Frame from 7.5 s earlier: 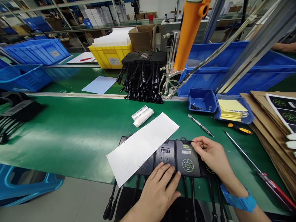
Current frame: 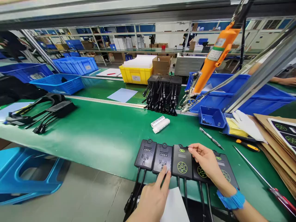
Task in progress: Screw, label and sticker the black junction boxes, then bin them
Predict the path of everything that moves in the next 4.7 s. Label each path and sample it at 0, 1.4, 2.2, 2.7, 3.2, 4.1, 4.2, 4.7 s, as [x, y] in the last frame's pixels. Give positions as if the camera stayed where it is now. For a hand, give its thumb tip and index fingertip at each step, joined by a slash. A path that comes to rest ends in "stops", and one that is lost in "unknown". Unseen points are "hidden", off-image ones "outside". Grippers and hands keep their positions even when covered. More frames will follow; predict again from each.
white sticker backing sheet: [173, 208] [173, 208] [178, 210] [177, 195] [164, 213] [160, 207] stops
black and green faceplate sticker: [182, 162] [181, 160] [175, 162] stops
black and green faceplate sticker: hidden hidden hidden outside [165, 190] [159, 158] stops
left hand: [160, 188]/[169, 172] [157, 188]/[172, 173] [163, 184]/[168, 168] [164, 202]/[162, 202] [141, 198]/[147, 207] [140, 193]/[151, 171] [140, 193]/[151, 171] [136, 194]/[154, 171]
right hand: [188, 148]/[188, 149] [186, 147]/[186, 149] [179, 176]/[176, 156] [180, 196]/[172, 188] [175, 212]/[173, 217] [168, 144]/[170, 146] stops

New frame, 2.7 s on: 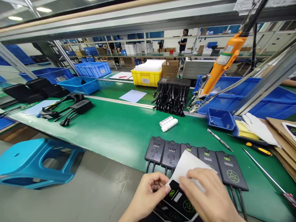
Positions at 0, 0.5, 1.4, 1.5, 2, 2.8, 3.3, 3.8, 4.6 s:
white sticker backing sheet: [185, 185] [172, 201] [168, 195] [168, 195] [168, 195] [168, 195] [168, 195] [164, 182] [86, 181]
black and green faceplate sticker: [181, 201] [176, 178] [170, 154] stops
left hand: [173, 186]/[171, 189] [152, 184]/[157, 193] [149, 184]/[160, 165] [149, 184]/[160, 165] [146, 184]/[162, 165] [147, 181]/[163, 165] [150, 180]/[162, 164] [148, 182]/[156, 167] [77, 166]/[80, 168]
right hand: [189, 182]/[181, 175] [185, 191]/[183, 196] [176, 141]/[178, 143] [176, 141]/[178, 143] [175, 140]/[178, 143] [175, 142]/[177, 145] [176, 145]/[177, 141] [183, 156]/[168, 151] unknown

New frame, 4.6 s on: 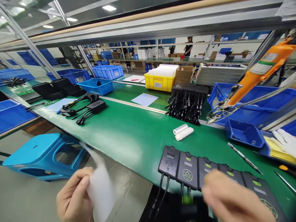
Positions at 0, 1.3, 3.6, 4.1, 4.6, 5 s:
white sticker backing sheet: [101, 188] hidden hidden outside stops
white work glove: [287, 142] [287, 142] [287, 142] [287, 142] [255, 185] [203, 173]
left hand: [95, 172]/[98, 174] [150, 178]/[161, 168] unknown

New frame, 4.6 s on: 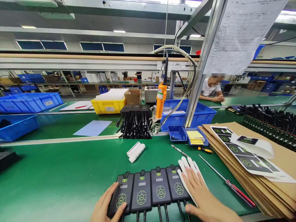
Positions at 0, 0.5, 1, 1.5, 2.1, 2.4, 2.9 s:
white work glove: [191, 173] [157, 188] [125, 195] [118, 201] [213, 179] [274, 157] [214, 160]
left hand: [120, 201]/[117, 184] [123, 210]/[116, 185] [123, 216]/[102, 189] [125, 212]/[98, 187] [127, 200]/[114, 177] [168, 203]/[166, 171] [192, 211]/[183, 161]
right hand: [184, 213]/[180, 175] [162, 218]/[151, 189] outside/[116, 197] outside/[105, 206] [223, 190]/[213, 172] [266, 173]/[267, 156] [196, 194]/[197, 174]

